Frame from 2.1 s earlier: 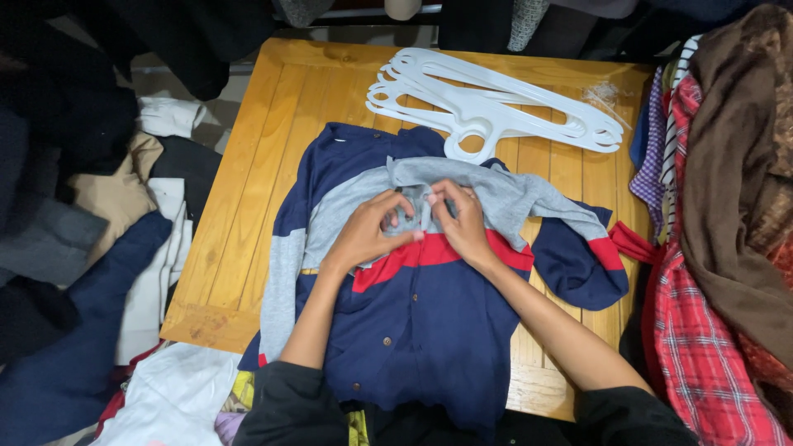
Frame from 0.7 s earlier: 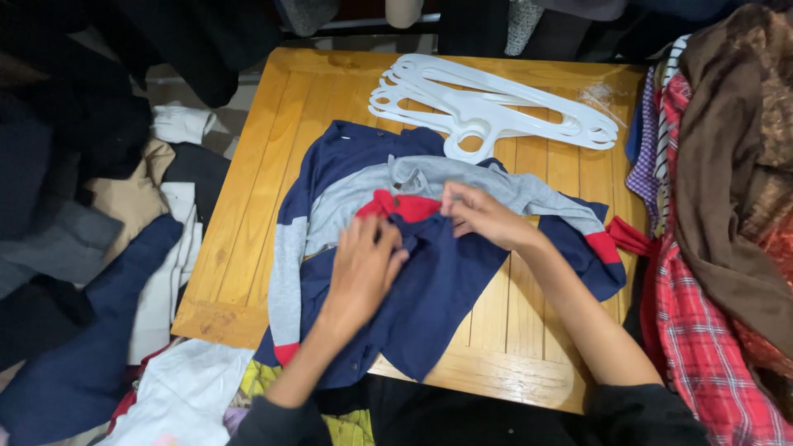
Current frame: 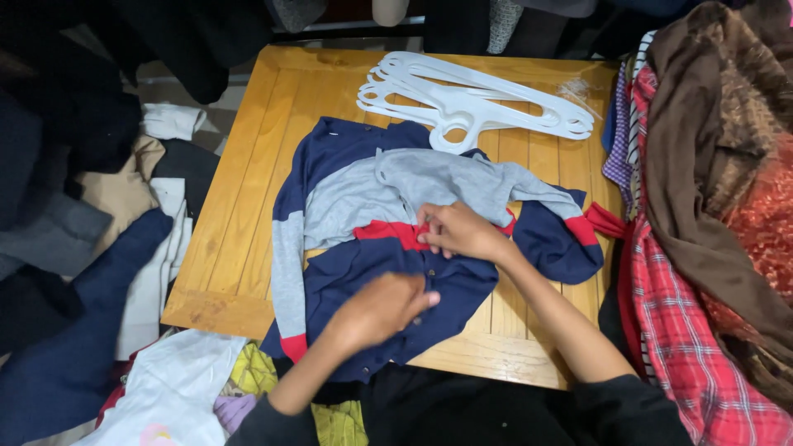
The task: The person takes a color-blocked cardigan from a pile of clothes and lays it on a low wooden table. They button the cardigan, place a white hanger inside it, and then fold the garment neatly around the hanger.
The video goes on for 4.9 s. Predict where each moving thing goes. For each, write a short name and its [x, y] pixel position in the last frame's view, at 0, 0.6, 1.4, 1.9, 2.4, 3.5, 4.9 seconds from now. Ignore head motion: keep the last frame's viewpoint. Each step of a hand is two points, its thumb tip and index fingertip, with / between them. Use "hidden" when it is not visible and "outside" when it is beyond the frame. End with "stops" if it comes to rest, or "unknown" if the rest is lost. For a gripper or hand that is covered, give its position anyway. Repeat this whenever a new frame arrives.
left hand: [436, 294]/[416, 306] [405, 222]/[400, 228] [410, 224]/[411, 221] [410, 225]/[411, 222] [413, 222]/[416, 220] [396, 190]/[396, 187] [396, 258]/[386, 252]
right hand: [426, 240]/[420, 232] [415, 244]/[416, 233] [425, 223]/[422, 222] [426, 222]/[420, 220] [425, 219]/[418, 218] [442, 219]/[429, 227] [405, 250]/[404, 239]

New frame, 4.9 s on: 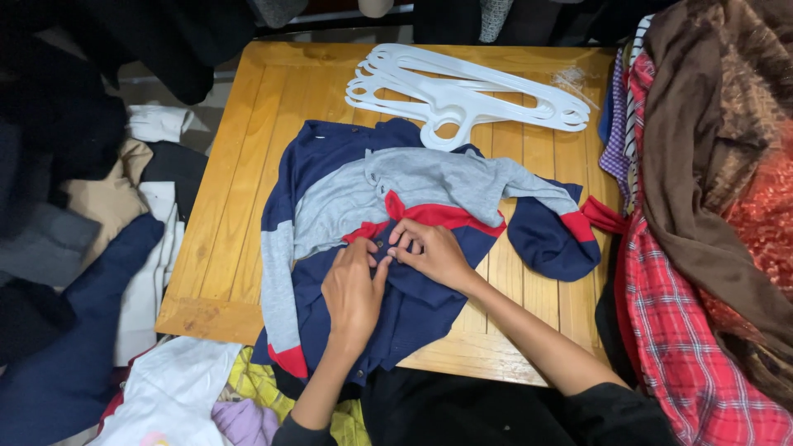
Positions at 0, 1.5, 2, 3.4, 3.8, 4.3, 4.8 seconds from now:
navy, grey and red cardigan: [396, 242] [394, 241] [392, 237] [418, 250] [414, 273] [428, 267] [437, 265]
left hand: [387, 262]/[376, 257] [386, 242]/[386, 245] [396, 245]/[394, 252] [302, 253]/[300, 236] [211, 265]/[208, 245] [380, 206]/[340, 171] [268, 124]/[272, 129]
right hand: [396, 253]/[395, 242] [395, 246]/[392, 247] [398, 242]/[393, 247] [612, 165]/[606, 153] [589, 258]/[579, 268] [505, 206]/[505, 183] [689, 170]/[698, 135]

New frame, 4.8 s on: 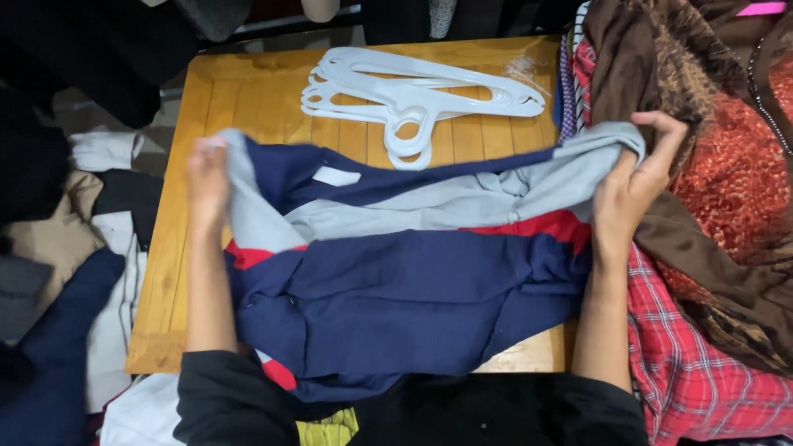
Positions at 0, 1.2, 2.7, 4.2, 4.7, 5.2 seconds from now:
navy, grey and red cardigan: [409, 266] [401, 253] [395, 256] [407, 248] [411, 244] [421, 243]
white plastic hanger: [419, 94] [419, 94] [420, 116] [375, 143] [379, 135] [382, 136]
left hand: [220, 141]/[226, 145] [289, 168]/[283, 144] [244, 145]/[248, 177] [317, 248]/[289, 232] [318, 234]/[317, 238] [264, 137]/[241, 111]
right hand: [634, 149]/[637, 115] [492, 125]/[474, 109] [460, 106]/[454, 87] [400, 145]/[402, 127] [407, 142]/[411, 124] [408, 140]/[412, 122]

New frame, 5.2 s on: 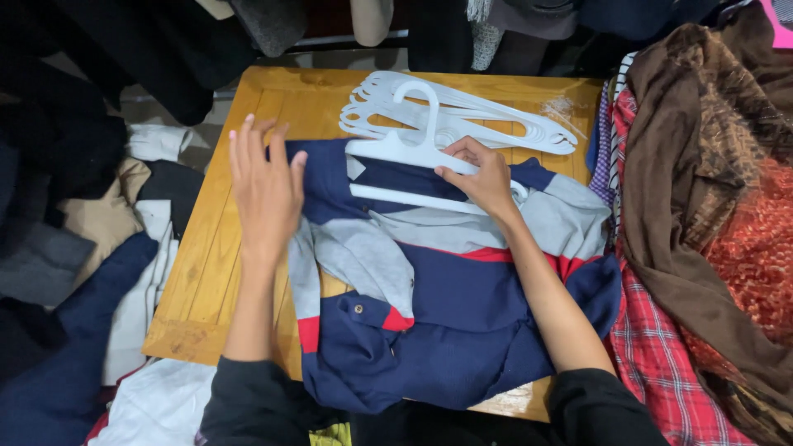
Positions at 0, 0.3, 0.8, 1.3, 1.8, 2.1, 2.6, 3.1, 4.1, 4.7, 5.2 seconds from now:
navy, grey and red cardigan: [440, 275] [440, 275] [442, 279] [442, 281] [440, 266] [433, 258] stops
white plastic hanger: [415, 164] [408, 176] [405, 175] [403, 167] [400, 157] [361, 126] [358, 154] stops
left hand: [304, 155]/[287, 130] [343, 171]/[333, 171] [326, 185]/[319, 179] [322, 181]/[317, 175] [319, 177]/[311, 169] [293, 166]/[285, 162] [360, 198]/[362, 188] [344, 205]/[339, 195] [386, 194]/[383, 188] stops
right hand: [440, 171]/[446, 154] [437, 181]/[440, 160] [470, 143]/[462, 145] [542, 167]/[537, 168] [578, 99]/[575, 117] [493, 179]/[495, 137] [449, 213]/[446, 211] [419, 189]/[411, 170] [405, 196]/[400, 186] [402, 199]/[396, 187] [401, 202]/[390, 192]

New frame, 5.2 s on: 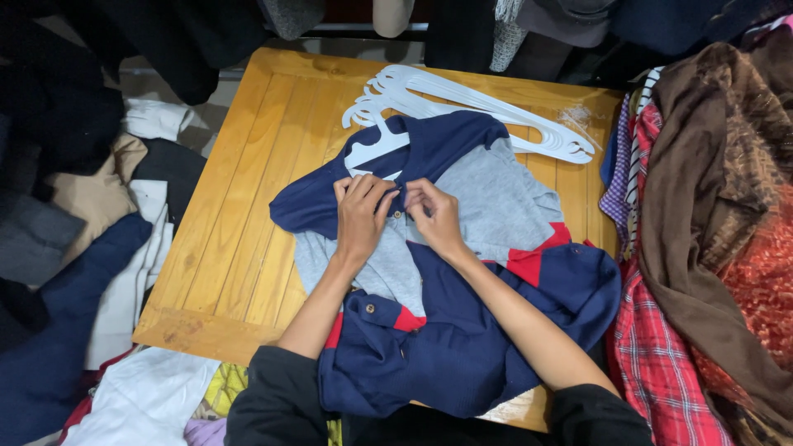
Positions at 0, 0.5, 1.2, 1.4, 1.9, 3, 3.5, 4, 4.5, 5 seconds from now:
left hand: [398, 190]/[395, 190] [397, 196]/[393, 193] [403, 199]/[395, 198] [403, 195]/[395, 196] [402, 193]/[399, 196] [399, 213]/[393, 211] [397, 208]/[400, 205] [397, 204]/[400, 202] [393, 206]/[397, 200] [399, 199]/[395, 201]
right hand: [412, 199]/[402, 189] [403, 193]/[406, 191] [402, 198]/[404, 196] [400, 201]/[401, 198] [411, 190]/[411, 186] [411, 203]/[408, 202] [406, 197]/[407, 195] [407, 197]/[402, 199] [401, 208]/[404, 207] [406, 206]/[408, 201]

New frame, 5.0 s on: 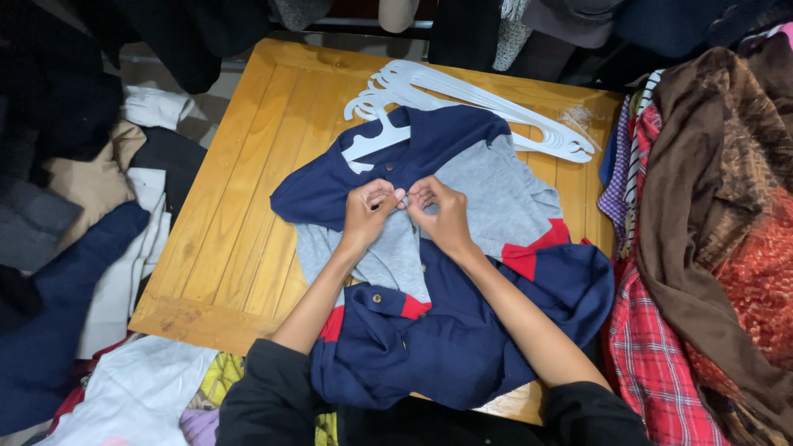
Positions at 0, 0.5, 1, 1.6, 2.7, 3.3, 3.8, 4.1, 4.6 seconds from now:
left hand: [403, 192]/[399, 194] [408, 199]/[400, 200] [388, 183]/[387, 187] [415, 221]/[396, 199] [411, 213]/[413, 212] [410, 215]/[412, 214] [412, 212]/[412, 212] [407, 208]/[411, 214] [399, 198]/[403, 197]
right hand: [410, 199]/[413, 194] [419, 197]/[418, 196] [419, 202]/[421, 194] [441, 196]/[437, 192] [428, 214]/[421, 211] [421, 222]/[419, 211] [414, 223]/[418, 216] [413, 218]/[417, 211] [435, 231]/[433, 218]

